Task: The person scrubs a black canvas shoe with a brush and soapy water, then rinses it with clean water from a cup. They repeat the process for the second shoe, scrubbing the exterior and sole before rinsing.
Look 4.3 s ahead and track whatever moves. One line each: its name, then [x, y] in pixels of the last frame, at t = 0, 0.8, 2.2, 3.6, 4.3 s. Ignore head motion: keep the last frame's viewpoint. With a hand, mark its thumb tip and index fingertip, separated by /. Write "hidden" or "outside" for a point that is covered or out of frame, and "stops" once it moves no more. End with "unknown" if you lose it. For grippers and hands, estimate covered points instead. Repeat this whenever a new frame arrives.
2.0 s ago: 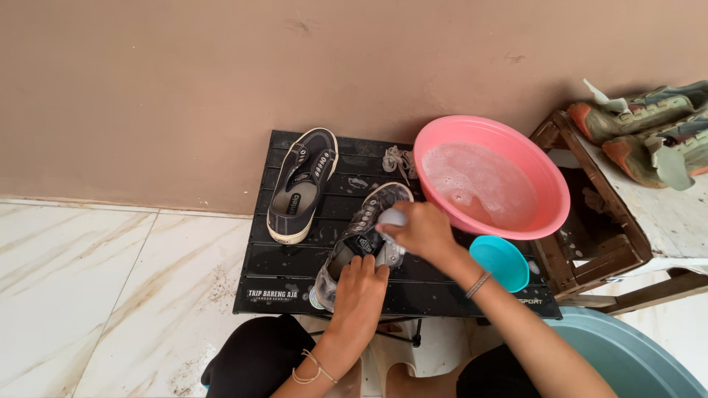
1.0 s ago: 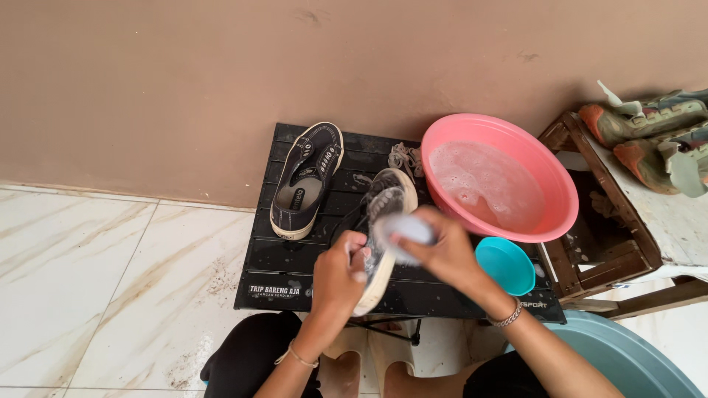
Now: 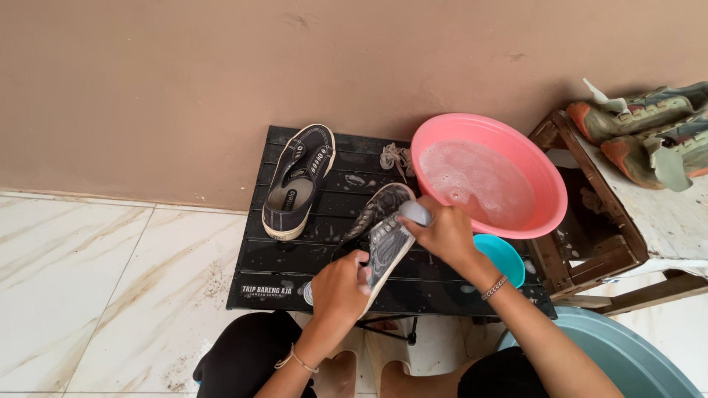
black canvas shoe: [374, 245] [374, 248] [367, 248] [358, 250] [362, 258]
white scrub brush: [414, 214] [491, 256] [425, 235] [386, 234] [385, 220]
left hand: [353, 282]/[365, 259] [364, 269]/[367, 260] [339, 271]/[347, 271] [339, 263]/[340, 254] [366, 241]/[360, 240]
right hand: [402, 220]/[419, 209] [473, 260]/[488, 245] [411, 240]/[428, 235] [371, 244]/[395, 240] [371, 233]/[380, 220]

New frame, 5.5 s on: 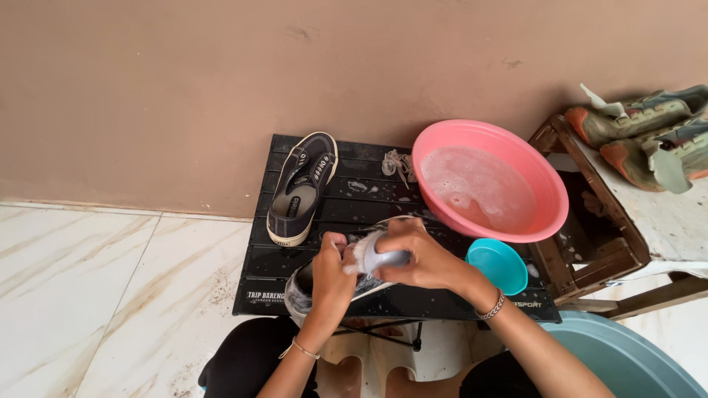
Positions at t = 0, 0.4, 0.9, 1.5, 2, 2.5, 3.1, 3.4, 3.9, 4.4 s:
white scrub brush: [378, 254] [382, 254] [400, 234] [366, 251] [379, 238] [382, 237] [396, 238] [391, 247] [402, 236] [412, 228]
left hand: [349, 246]/[343, 244] [353, 239]/[349, 237] [348, 247]/[345, 241] [341, 255]/[335, 236] [340, 257]/[344, 242] [346, 259]/[345, 247] [344, 246]/[336, 235] [343, 243]/[337, 238] [351, 249]/[340, 240] [371, 287]/[349, 273]
right hand: [377, 274]/[373, 266] [381, 267]/[375, 263] [393, 253]/[398, 246] [358, 261]/[370, 265] [368, 248]/[379, 241] [376, 249]/[381, 242] [387, 249]/[389, 242] [388, 256]/[380, 246] [390, 247]/[397, 241] [404, 230]/[420, 237]

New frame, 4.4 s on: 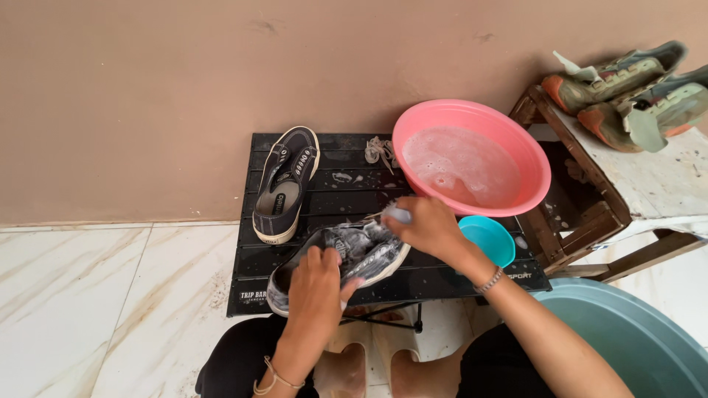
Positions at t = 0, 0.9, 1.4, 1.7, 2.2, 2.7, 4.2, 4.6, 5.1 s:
black canvas shoe: [343, 261] [345, 257] [352, 269] [352, 266] [368, 260] [368, 255] [372, 253] [357, 251] [363, 256]
white scrub brush: [395, 217] [376, 264] [426, 214] [485, 246] [411, 233] [417, 211] [440, 228] [424, 253] [423, 260]
left hand: [359, 279]/[337, 267] [349, 258]/[342, 248] [327, 250]/[321, 239] [320, 268]/[320, 255] [349, 268]/[366, 250] [350, 272]/[371, 257] [355, 265]/[366, 246] [326, 249]/[326, 238] [342, 262]/[338, 251]
right hand: [387, 219]/[403, 225] [366, 275]/[372, 273] [407, 223]/[420, 212] [463, 247]/[479, 238] [397, 249]/[407, 232] [403, 214]/[418, 210] [420, 212]/[437, 218] [409, 252]/[417, 245] [465, 258]/[478, 249]

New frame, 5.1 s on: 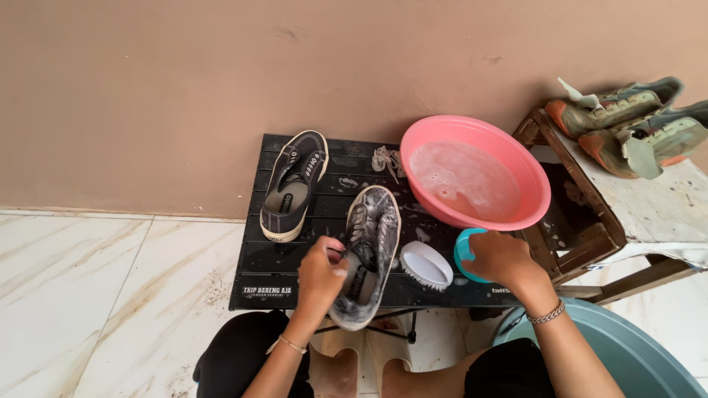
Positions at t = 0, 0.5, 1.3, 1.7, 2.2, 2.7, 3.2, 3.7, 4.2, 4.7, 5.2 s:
black canvas shoe: [366, 256] [370, 258] [369, 257] [371, 260] [369, 257] [368, 255] [369, 256] [357, 244] [348, 234] [368, 263] [361, 260]
small teal plastic cup: [480, 254] [472, 256] [408, 221] [390, 216] [404, 198] [406, 196] [614, 286] outside outside [614, 365] [456, 226]
left hand: [345, 261]/[341, 250] [359, 253]/[364, 236] [362, 246]/[372, 227] [369, 222]/[366, 238] [358, 223]/[357, 215] [350, 227]/[350, 217] [337, 232]/[338, 227] unknown
right hand: [465, 265]/[477, 257] [473, 269]/[473, 262] [429, 260]/[413, 254] [407, 242]/[403, 214] [414, 211]/[424, 198] [408, 231]/[430, 187] [592, 318]/[643, 300] outside outside [638, 381]/[614, 360] [479, 229]/[468, 226]

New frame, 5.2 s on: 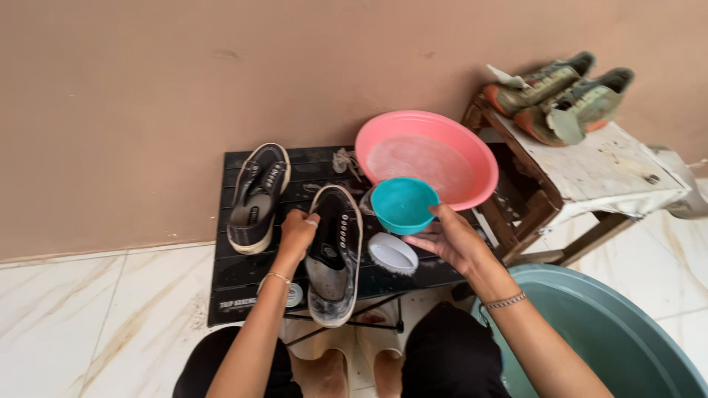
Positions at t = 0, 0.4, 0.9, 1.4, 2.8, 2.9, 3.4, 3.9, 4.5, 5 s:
black canvas shoe: [334, 254] [332, 232] [328, 223] [335, 241] [321, 216] [323, 214] [349, 216] [347, 210] [334, 221] [337, 223]
small teal plastic cup: [405, 206] [371, 165] [367, 183] [360, 194] [432, 238] stops
left hand: [316, 214]/[309, 216] [298, 202]/[297, 200] [297, 200]/[296, 195] [323, 230]/[321, 204] [289, 194]/[297, 187] [282, 195]/[290, 185] [304, 198]/[302, 185] [316, 220]/[331, 218] [320, 206]/[323, 201] [345, 231]/[337, 226]
right hand: [429, 206]/[423, 206] [394, 165]/[396, 162] [390, 179]/[390, 173] [382, 191]/[379, 182] [448, 215]/[455, 212] [423, 210]/[422, 207] [343, 225]/[360, 223] [341, 224]/[365, 209] [427, 266]/[435, 259] [433, 256]/[430, 250]

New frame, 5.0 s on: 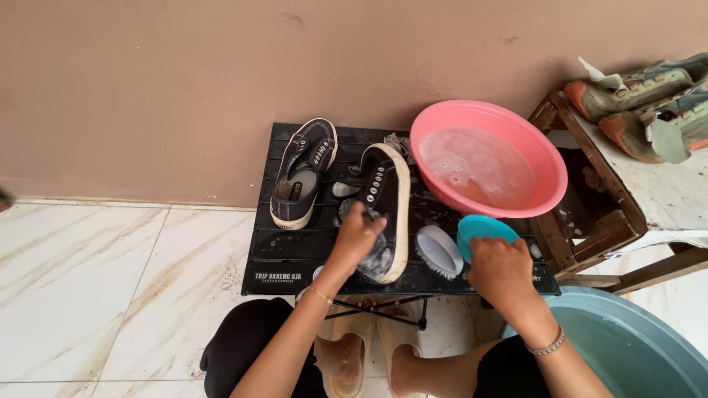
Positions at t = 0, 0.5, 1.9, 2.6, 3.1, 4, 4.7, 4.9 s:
black canvas shoe: [383, 213] [390, 211] [370, 216] [369, 234] [360, 227] [384, 235] [400, 211] [376, 231]
small teal plastic cup: [487, 240] [439, 233] [452, 217] [439, 192] [475, 215] [481, 239] stops
left hand: [391, 223]/[381, 216] [401, 244]/[391, 248] [361, 243]/[366, 237] [340, 226]/[357, 246] [329, 230]/[348, 244] [401, 256]/[390, 277] [349, 216]/[365, 219] [350, 220]/[364, 222]
right hand: [480, 263]/[478, 257] [458, 274]/[438, 261] [468, 266]/[442, 248] [448, 228]/[429, 225] [476, 241]/[465, 232] [414, 232]/[414, 224] [394, 263]/[426, 194] [384, 275]/[398, 213]

